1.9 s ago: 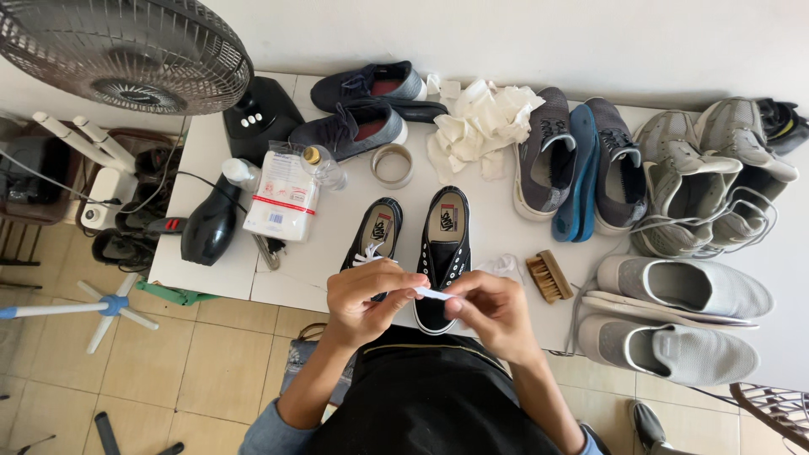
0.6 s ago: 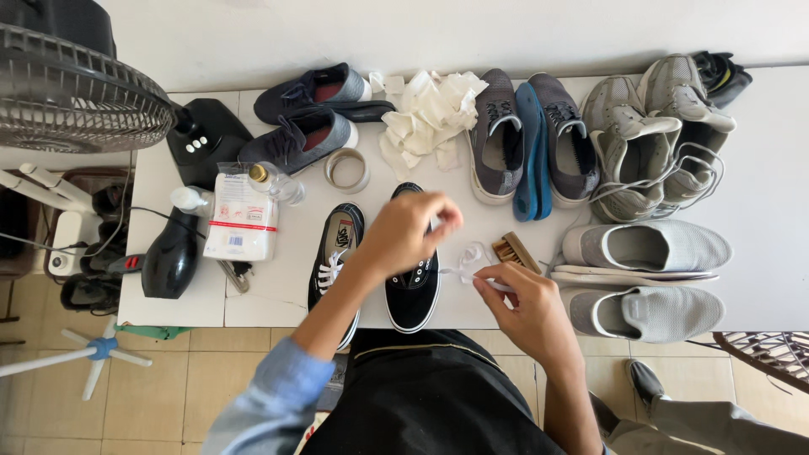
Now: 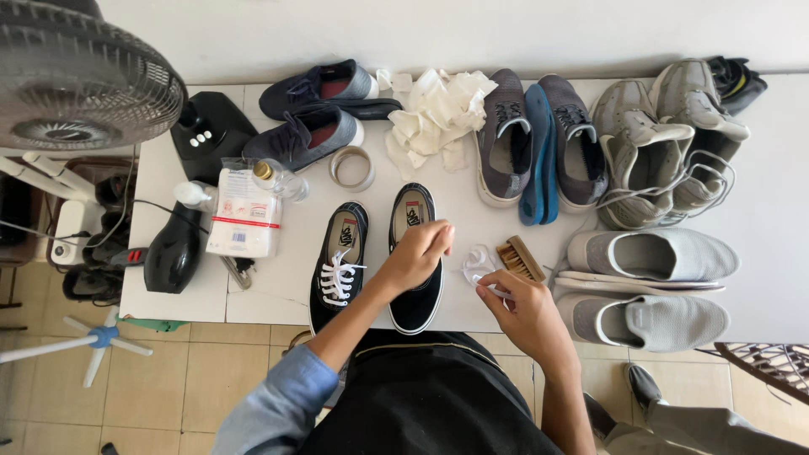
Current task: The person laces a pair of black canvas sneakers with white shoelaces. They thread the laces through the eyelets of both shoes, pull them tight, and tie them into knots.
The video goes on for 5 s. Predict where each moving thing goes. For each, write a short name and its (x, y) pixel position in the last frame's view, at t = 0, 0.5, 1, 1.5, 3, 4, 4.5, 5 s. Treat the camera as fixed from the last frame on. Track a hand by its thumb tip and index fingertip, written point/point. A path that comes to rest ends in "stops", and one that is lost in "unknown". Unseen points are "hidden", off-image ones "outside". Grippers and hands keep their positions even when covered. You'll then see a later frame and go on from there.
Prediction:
white shoelace: (479, 267) (474, 277) (471, 272) (389, 305) (407, 268) (415, 264) (416, 273) (409, 294)
left hand: (453, 227)/(449, 253) (480, 288)/(445, 315) (463, 281)/(450, 309) (376, 294)/(377, 303) (393, 264)/(381, 285) (422, 272)/(413, 275) (421, 279)/(415, 287) (413, 260)/(413, 261)
right hand: (480, 289)/(477, 283) (478, 305)/(481, 307) (468, 286)/(465, 288) (453, 305)/(443, 297) (445, 272)/(437, 266) (422, 272)/(417, 264) (420, 275)/(422, 276) (421, 292)/(419, 290)

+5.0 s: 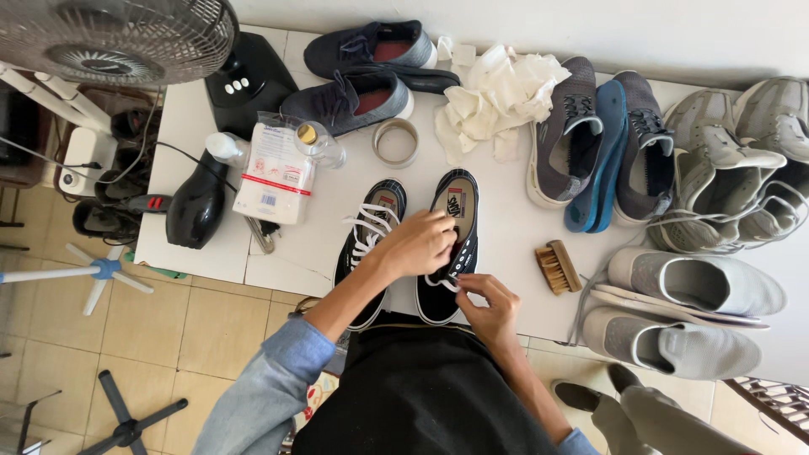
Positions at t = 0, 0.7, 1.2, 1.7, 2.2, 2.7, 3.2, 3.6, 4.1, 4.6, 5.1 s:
white shoelace: (442, 283) (442, 277) (436, 261) (445, 272) (444, 282) (438, 274) (437, 270) stops
left hand: (450, 248)/(449, 248) (447, 267)/(451, 261) (449, 137)/(445, 137) (431, 269)/(435, 266) (446, 266)/(448, 264) (440, 255)/(450, 251) (456, 224)/(457, 228) (451, 221)/(447, 225) stops
right hand: (458, 283)/(457, 282) (456, 282)/(452, 283) (451, 282)/(460, 272) (449, 281)/(451, 272) (451, 288)/(448, 285) (453, 287)/(453, 284) (451, 289)/(452, 281) (453, 258)/(455, 251) (445, 251)/(451, 250) (450, 258)/(451, 252) (452, 242)/(452, 245)

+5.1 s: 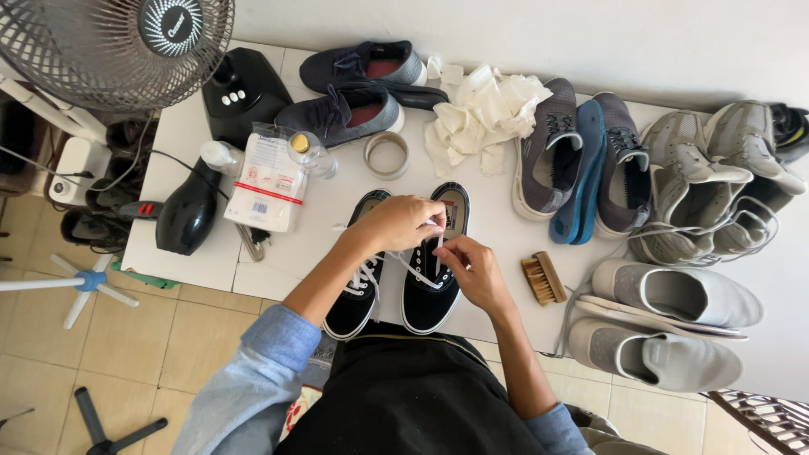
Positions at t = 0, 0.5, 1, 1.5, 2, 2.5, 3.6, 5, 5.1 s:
left hand: (439, 232)/(434, 230) (436, 227)/(435, 229) (439, 263)/(438, 256) (435, 252)/(435, 254) (436, 255)/(432, 256) (439, 249)/(441, 250) (442, 255)/(445, 250) (436, 252)/(434, 252) (437, 252)/(434, 253)

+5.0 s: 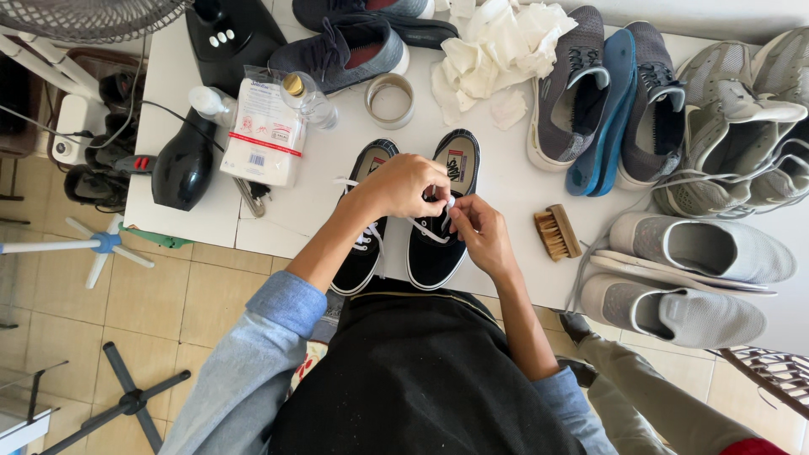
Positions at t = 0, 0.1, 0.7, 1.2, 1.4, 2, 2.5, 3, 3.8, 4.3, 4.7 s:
white shoelace: (441, 227) (441, 228) (440, 227) (439, 227) (439, 226) (438, 225) (436, 228) (421, 234) (429, 234) (448, 225) (448, 227)
left hand: (442, 204)/(439, 204) (442, 204)/(440, 204) (448, 205)/(436, 203) (449, 174)/(444, 178) (506, 165)/(498, 167) (493, 162)/(491, 162) (424, 239)/(422, 228) (409, 234)/(395, 243) (431, 242)/(420, 255) (386, 222)/(381, 240) (378, 217)/(377, 237)
right hand: (451, 211)/(449, 210) (451, 212)/(450, 206) (450, 212)/(451, 205) (447, 215)/(453, 210) (448, 216)/(450, 212) (443, 217)/(445, 213) (445, 204)/(445, 195) (426, 241)/(430, 243) (435, 229)/(409, 214) (508, 234)/(509, 237) (516, 240)/(515, 241)

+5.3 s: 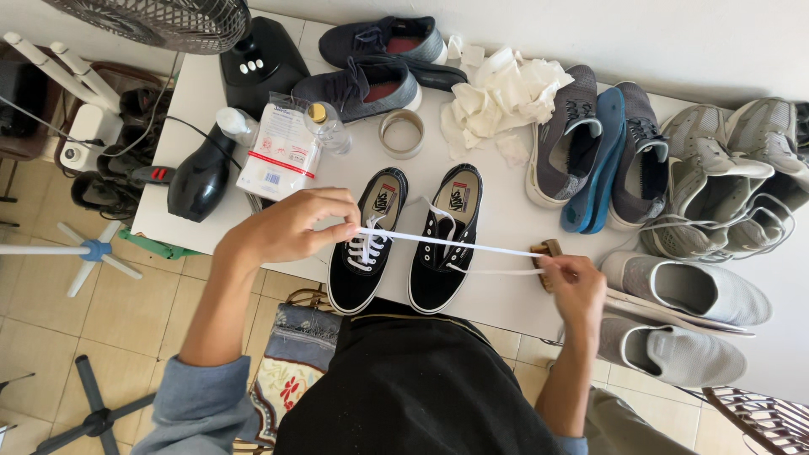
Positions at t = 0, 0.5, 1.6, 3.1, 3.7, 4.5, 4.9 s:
white shoelace: (453, 244) (428, 259) (441, 266) (444, 253) (455, 274) (457, 283) (457, 260)
left hand: (358, 229)/(348, 245) (409, 253)/(386, 272) (385, 247)/(382, 263) (442, 255)/(434, 263) (449, 270)/(446, 269) (443, 267)/(448, 256) (449, 243)/(448, 240)
right hand: (543, 259)/(549, 262) (457, 255)/(436, 271) (501, 284)/(496, 285) (450, 247)/(442, 233) (448, 275)/(452, 282) (435, 281)/(453, 276) (437, 282)/(453, 278)

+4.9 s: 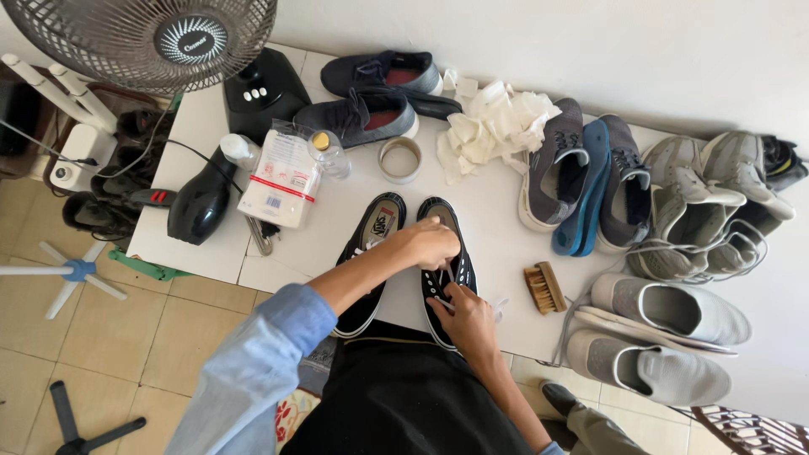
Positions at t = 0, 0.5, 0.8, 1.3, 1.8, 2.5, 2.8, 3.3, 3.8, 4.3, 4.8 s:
white shoelace: (449, 281) (432, 256) (436, 266) (438, 264) (439, 273) (445, 274) (440, 266) (462, 235) (506, 272) (523, 251) (460, 279)
left hand: (441, 264)/(440, 261) (416, 193)/(415, 200) (429, 222)/(431, 218) (428, 236)/(430, 227) (448, 241)/(444, 227) (451, 250)/(453, 234) (443, 234)/(447, 223) (485, 173)/(484, 160) (444, 340)/(455, 237) (429, 344)/(459, 253) (443, 308)/(444, 276)
right hand: (430, 303)/(445, 299) (442, 304)/(450, 302) (445, 250)/(442, 234) (465, 228)/(452, 247) (464, 243)/(459, 231) (449, 244)/(455, 238) (445, 268)/(467, 235) (437, 315)/(467, 259) (482, 254)/(470, 274) (530, 235)/(515, 256) (454, 309)/(465, 311)

